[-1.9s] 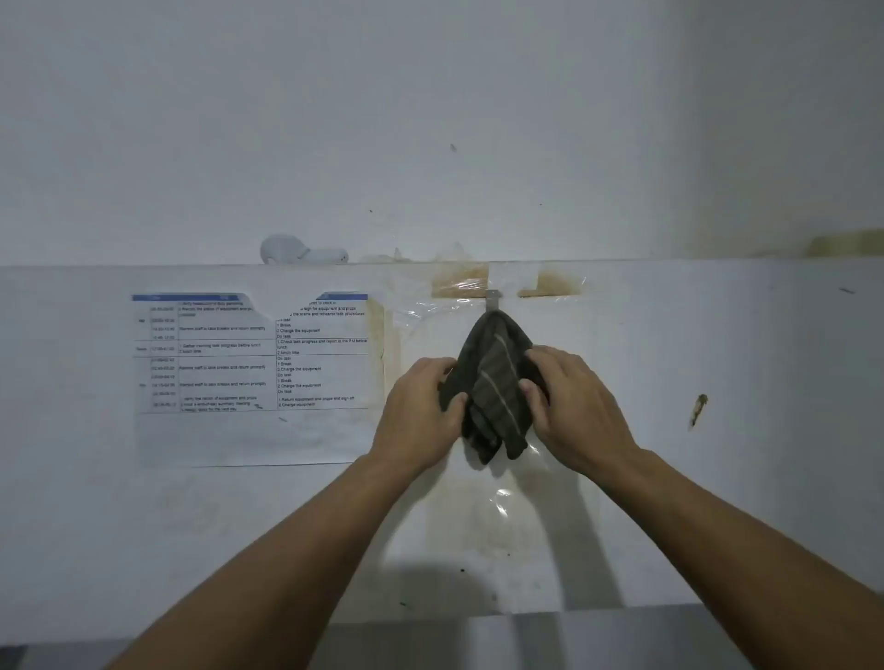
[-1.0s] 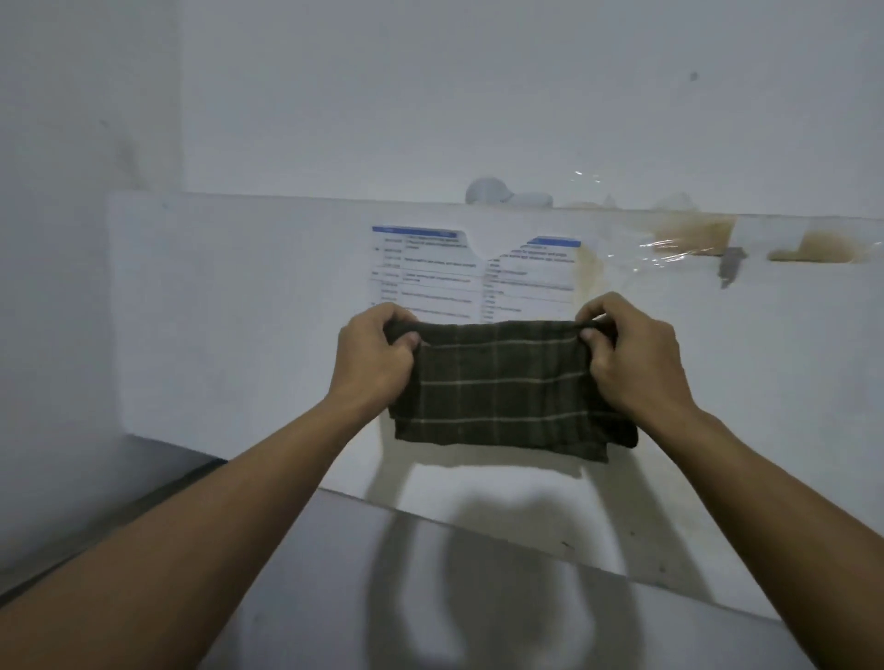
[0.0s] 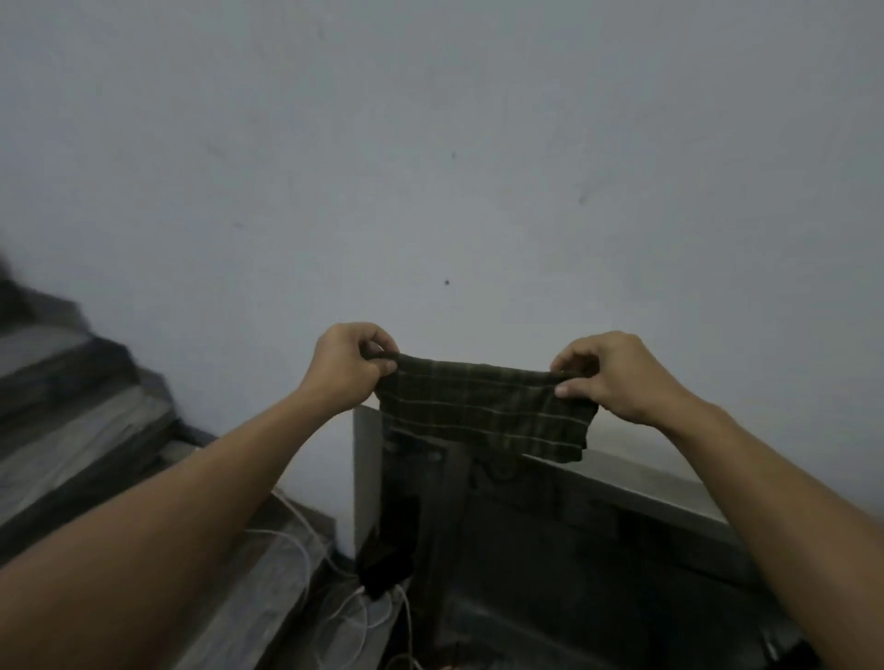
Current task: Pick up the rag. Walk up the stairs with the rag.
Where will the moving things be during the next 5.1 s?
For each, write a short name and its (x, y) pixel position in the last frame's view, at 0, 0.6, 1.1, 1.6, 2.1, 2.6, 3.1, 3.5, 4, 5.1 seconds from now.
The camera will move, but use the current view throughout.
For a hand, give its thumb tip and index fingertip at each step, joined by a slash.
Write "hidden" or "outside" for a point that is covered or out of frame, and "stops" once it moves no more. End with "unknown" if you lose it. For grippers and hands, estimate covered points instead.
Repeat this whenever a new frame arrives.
dark green plaid rag: (482, 406) (107, 386) outside outside outside hidden hidden hidden hidden hidden
left hand: (390, 363)/(395, 357) outside outside outside unknown
right hand: (557, 397)/(552, 380) (192, 330)/(183, 334) outside outside outside unknown

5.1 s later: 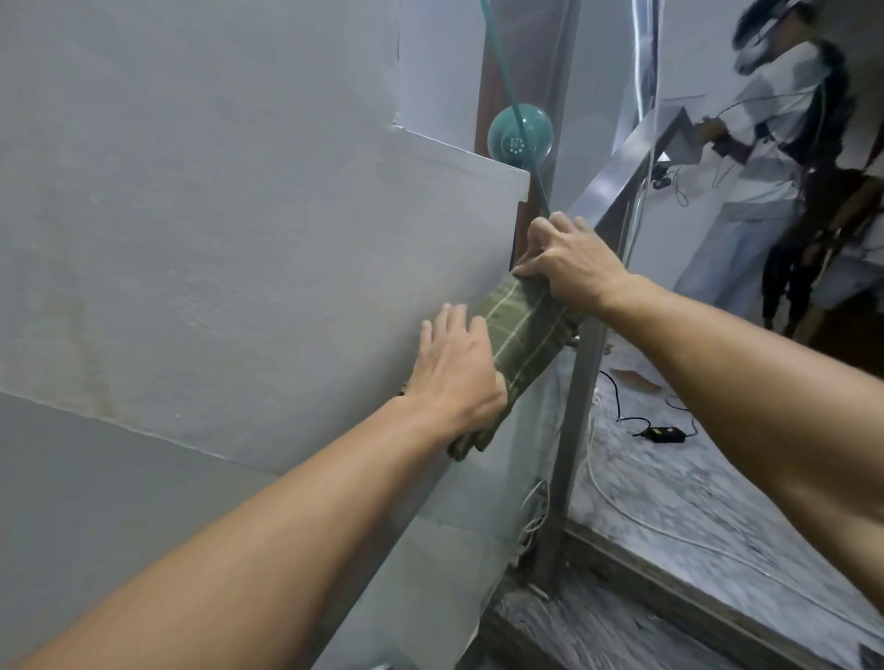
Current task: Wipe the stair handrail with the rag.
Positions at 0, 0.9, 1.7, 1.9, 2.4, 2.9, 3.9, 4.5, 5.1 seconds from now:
dark green plaid rag: (514, 343) (469, 377) (334, 569) (280, 632) outside outside hidden hidden hidden
left hand: (487, 366)/(477, 326) (460, 439)/(431, 368) (343, 637)/(281, 547) outside/(206, 613) outside outside unknown
right hand: (532, 273)/(514, 269) (520, 356)/(479, 300) (392, 550)/(340, 461) (348, 606)/(284, 517) outside outside unknown

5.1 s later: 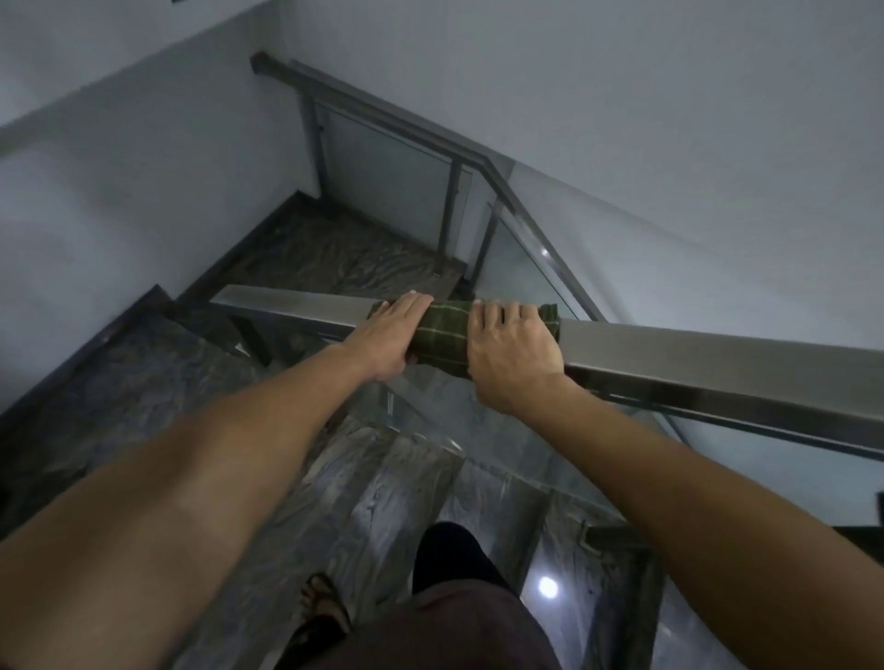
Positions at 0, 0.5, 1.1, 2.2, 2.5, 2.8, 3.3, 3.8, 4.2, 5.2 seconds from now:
dark green plaid rag: (450, 334) (340, 320) (268, 308) (244, 304) (245, 300) (236, 296) (228, 294) (223, 294) (228, 292) (249, 320)
left hand: (414, 357)/(429, 296) (317, 338)/(331, 286) (250, 324)/(265, 284) (229, 314)/(245, 280) (223, 310)/(245, 286) (212, 309)/(240, 285) (207, 304)/(235, 280) (222, 303)/(233, 281) (224, 292)/(243, 292) (263, 320)/(254, 322)
right hand: (473, 361)/(488, 303) (347, 333)/(361, 289) (267, 318)/(286, 288) (234, 312)/(270, 297) (242, 313)/(272, 289) (234, 302)/(262, 285) (238, 297)/(257, 280) (228, 290)/(246, 284) (226, 285)/(226, 291) (241, 327)/(227, 324)

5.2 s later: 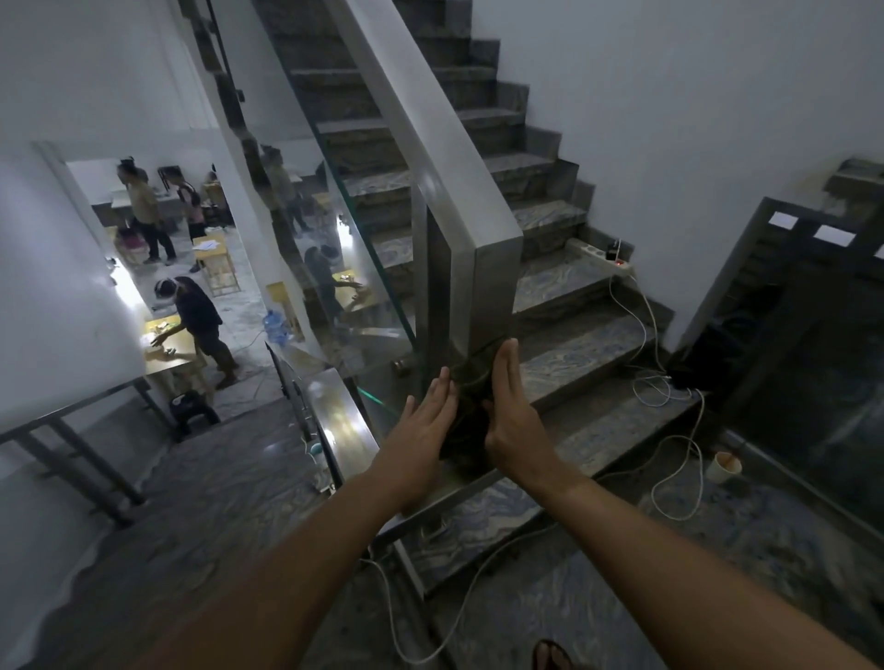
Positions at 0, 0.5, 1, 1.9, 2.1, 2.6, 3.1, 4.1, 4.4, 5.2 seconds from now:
dark green plaid rag: (470, 412) (469, 464) (443, 481) (470, 477) (427, 446) (467, 462) (436, 477) (384, 470) (372, 449) (345, 404)
left hand: (445, 448)/(459, 374) (441, 501)/(451, 437) (423, 527)/(411, 453) (467, 580)/(447, 495) (472, 562)/(450, 490) (460, 497)/(435, 445) (429, 506)/(395, 500) (372, 454)/(360, 418) (365, 436)/(365, 400) (334, 388)/(327, 367)
right hand: (489, 401)/(510, 338) (491, 461)/(498, 404) (461, 476)/(464, 434) (472, 442)/(462, 441) (450, 397)/(450, 415) (491, 471)/(483, 435) (477, 465)/(481, 429) (396, 510)/(408, 494) (358, 502)/(381, 488) (327, 445)/(345, 405)

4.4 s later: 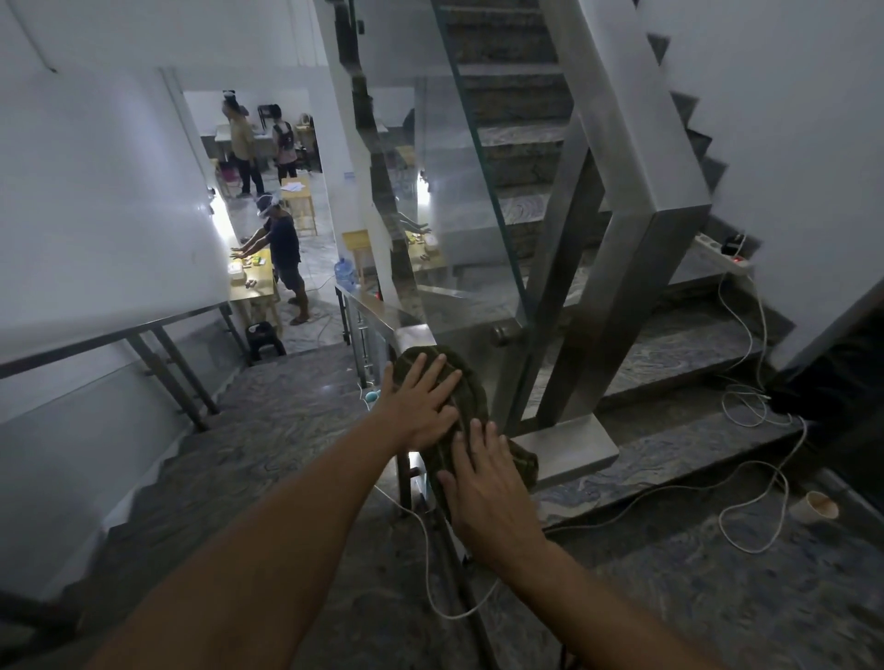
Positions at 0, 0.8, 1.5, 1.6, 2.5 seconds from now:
dark green plaid rag: (461, 414) (436, 363) (442, 446) (447, 460) (543, 463)
left hand: (456, 401)/(458, 364) (425, 345)/(419, 323) (422, 439)/(437, 456) (427, 447)/(438, 460) (500, 547)/(511, 501)
right hand: (447, 467)/(466, 455) (417, 402)/(438, 365) (442, 500)/(438, 449) (459, 524)/(445, 469) (598, 472)/(585, 470)

